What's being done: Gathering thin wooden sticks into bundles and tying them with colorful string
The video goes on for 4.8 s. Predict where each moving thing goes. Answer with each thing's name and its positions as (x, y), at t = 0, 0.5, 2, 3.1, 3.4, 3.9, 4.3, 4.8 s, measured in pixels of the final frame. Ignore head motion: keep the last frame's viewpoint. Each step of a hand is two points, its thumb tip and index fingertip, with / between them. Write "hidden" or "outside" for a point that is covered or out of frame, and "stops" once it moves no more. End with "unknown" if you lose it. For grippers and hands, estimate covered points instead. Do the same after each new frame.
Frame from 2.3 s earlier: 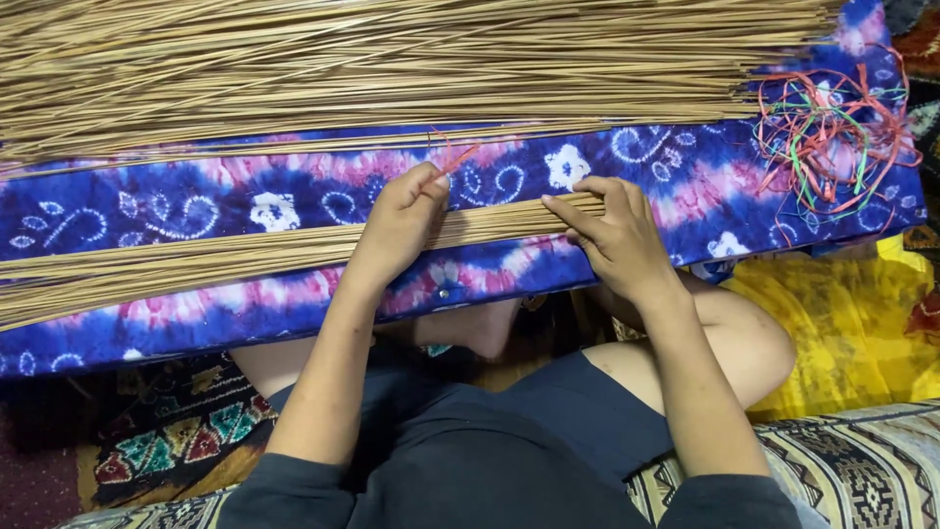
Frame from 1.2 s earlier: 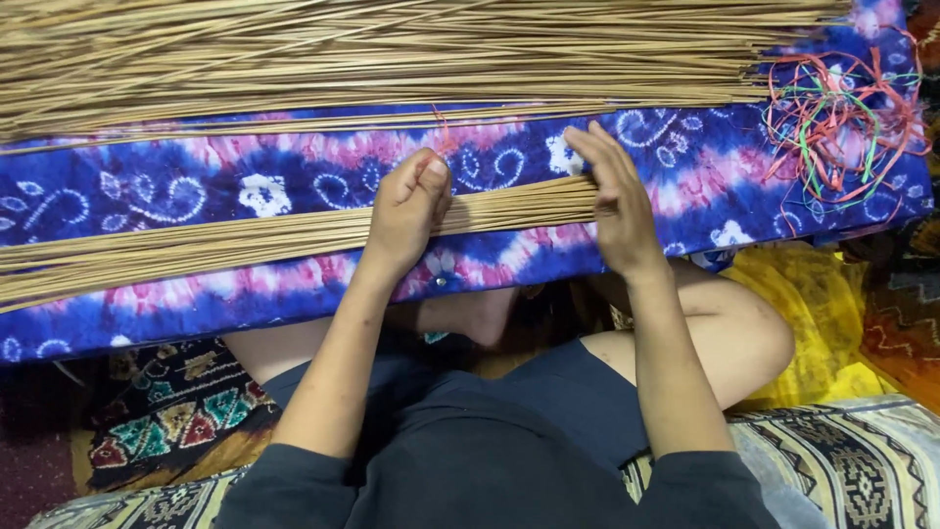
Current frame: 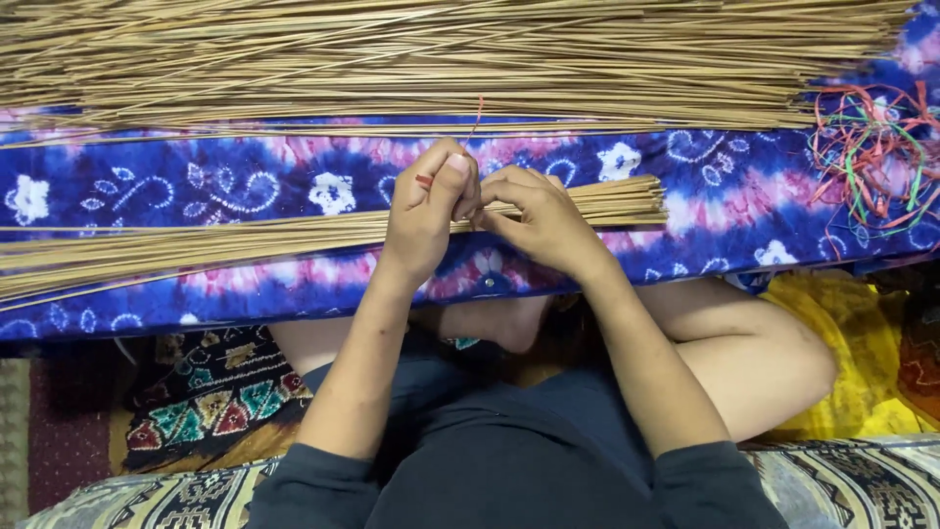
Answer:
red plastic string: (467, 154) (464, 181) (481, 182) (472, 194) stops
left hand: (463, 155)/(470, 200) (467, 157)/(475, 181) (472, 189)/(469, 200) (476, 217)/(463, 205) (471, 215)/(458, 212) (469, 206)/(464, 209) stops
right hand: (478, 220)/(477, 212) (503, 161)/(496, 162) (479, 193)/(479, 191) (476, 184)/(477, 184) (470, 188)/(479, 177) (478, 214)/(467, 189) (486, 208)/(483, 201) (478, 221)/(480, 190)

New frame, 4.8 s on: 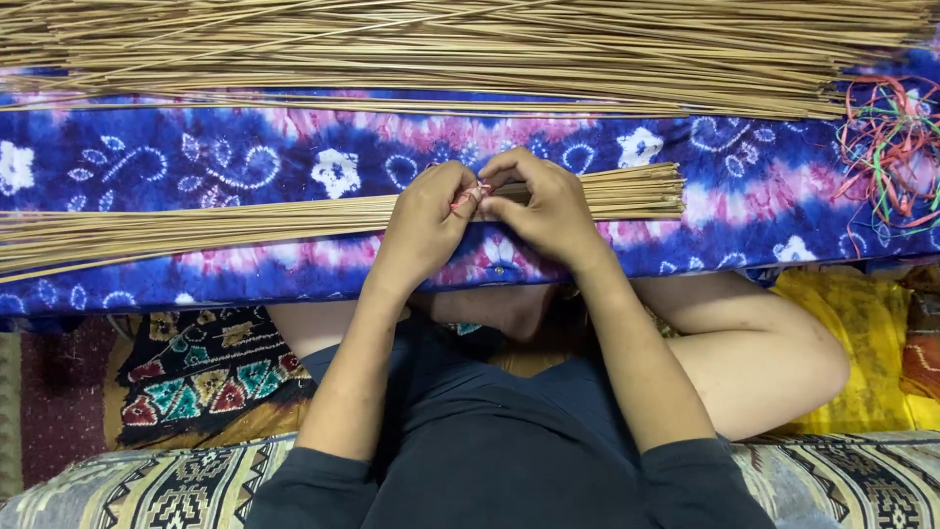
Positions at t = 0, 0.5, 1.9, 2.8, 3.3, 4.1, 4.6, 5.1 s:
left hand: (479, 196)/(473, 201) (474, 192)/(467, 200) (450, 179)/(459, 200) (458, 222)/(445, 225) (385, 231)/(368, 199) (415, 224)/(398, 196) (489, 200)/(476, 200) (493, 191)/(481, 198)
right hand: (485, 212)/(488, 180) (507, 184)/(498, 155) (524, 82)/(516, 110) (506, 101)/(503, 127) (727, 144)/(651, 138) (612, 188)/(602, 178) (619, 190)/(601, 182) (584, 201)/(566, 185)

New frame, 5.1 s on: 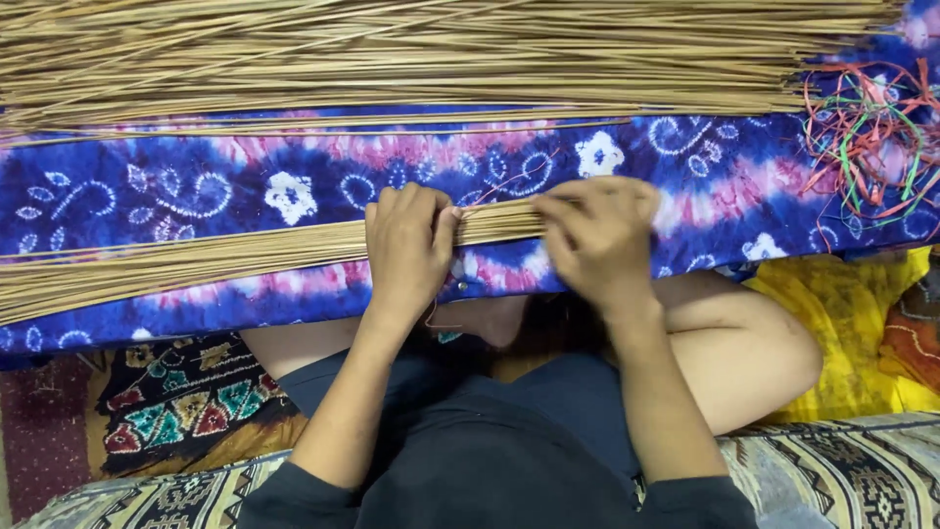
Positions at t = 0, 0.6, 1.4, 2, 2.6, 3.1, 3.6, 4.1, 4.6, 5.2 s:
bundle of thin wooden sticks: (323, 244) (318, 253) (355, 242) (437, 231) stops
red plastic string: (460, 216) (446, 222) (829, 151) hidden hidden hidden hidden hidden hidden hidden
tangle of red and green strings: (871, 137) (871, 137) (871, 137) (871, 137) (898, 160) (901, 165) (907, 164) (908, 168) (921, 160) (914, 163)
left hand: (459, 212)/(447, 219) (451, 216)/(438, 207) (457, 233)/(447, 211) (528, 220)/(517, 186) (805, 148)/(803, 148) (801, 149)/(810, 140) (848, 142)/(843, 133) (828, 183)/(826, 180) (891, 121)/(895, 122) (833, 166)/(843, 155)
right hand: (552, 216)/(531, 202) (462, 218)/(462, 213) (933, 161)/(938, 165) (861, 227)/(871, 165) (817, 208)/(828, 193) (821, 206)/(826, 198) (855, 219)/(883, 187) (854, 222)/(880, 185) (834, 210)/(849, 187) (858, 218)/(864, 199)

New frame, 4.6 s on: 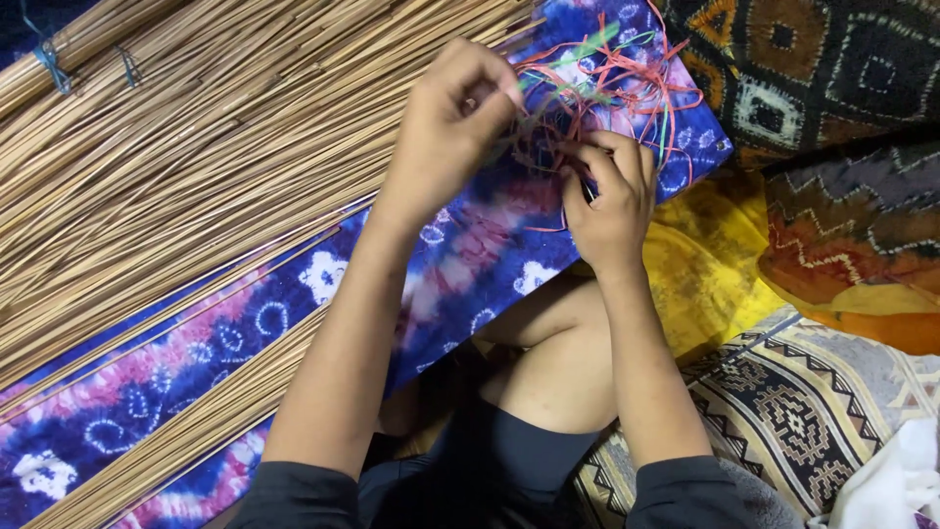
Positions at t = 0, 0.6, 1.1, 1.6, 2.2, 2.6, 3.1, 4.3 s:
red plastic string: hidden hidden hidden hidden (636, 137) (710, 109) (592, 191) (289, 342)
tangle of red and green strings: (590, 100) (595, 99) (599, 100) (588, 97) (583, 99) (584, 98) (581, 98) (450, 151)
left hand: (517, 96)/(516, 99) (527, 143)/(525, 130) (539, 160)/(540, 117) (569, 177)/(575, 164) (550, 177)/(548, 138) (553, 187)/(547, 114) (505, 130)/(531, 92) (153, 428)/(170, 422)
right hand: (568, 170)/(564, 146) (588, 171)/(577, 154) (701, 175)/(717, 132) (645, 168)/(653, 159) (628, 149)/(638, 151) (732, 110)/(732, 101) (592, 187)/(575, 182) (427, 260)/(432, 268)

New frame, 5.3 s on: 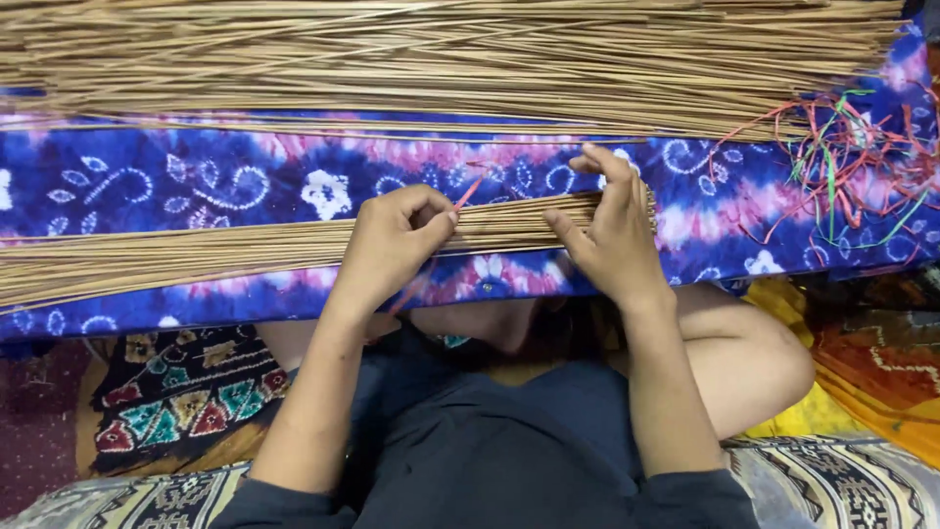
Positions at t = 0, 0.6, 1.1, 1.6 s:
bundle of thin wooden sticks: (326, 242) (333, 237) (334, 232) (343, 228)
red plastic string: (454, 213) (445, 209) (439, 200) (436, 197)
left hand: (453, 212)/(462, 209) (444, 201)/(443, 199) (442, 200)/(434, 197) (433, 202)/(431, 186)
right hand: (536, 229)/(542, 225) (529, 253)/(548, 220) (529, 255)/(539, 223) (541, 245)/(552, 227)

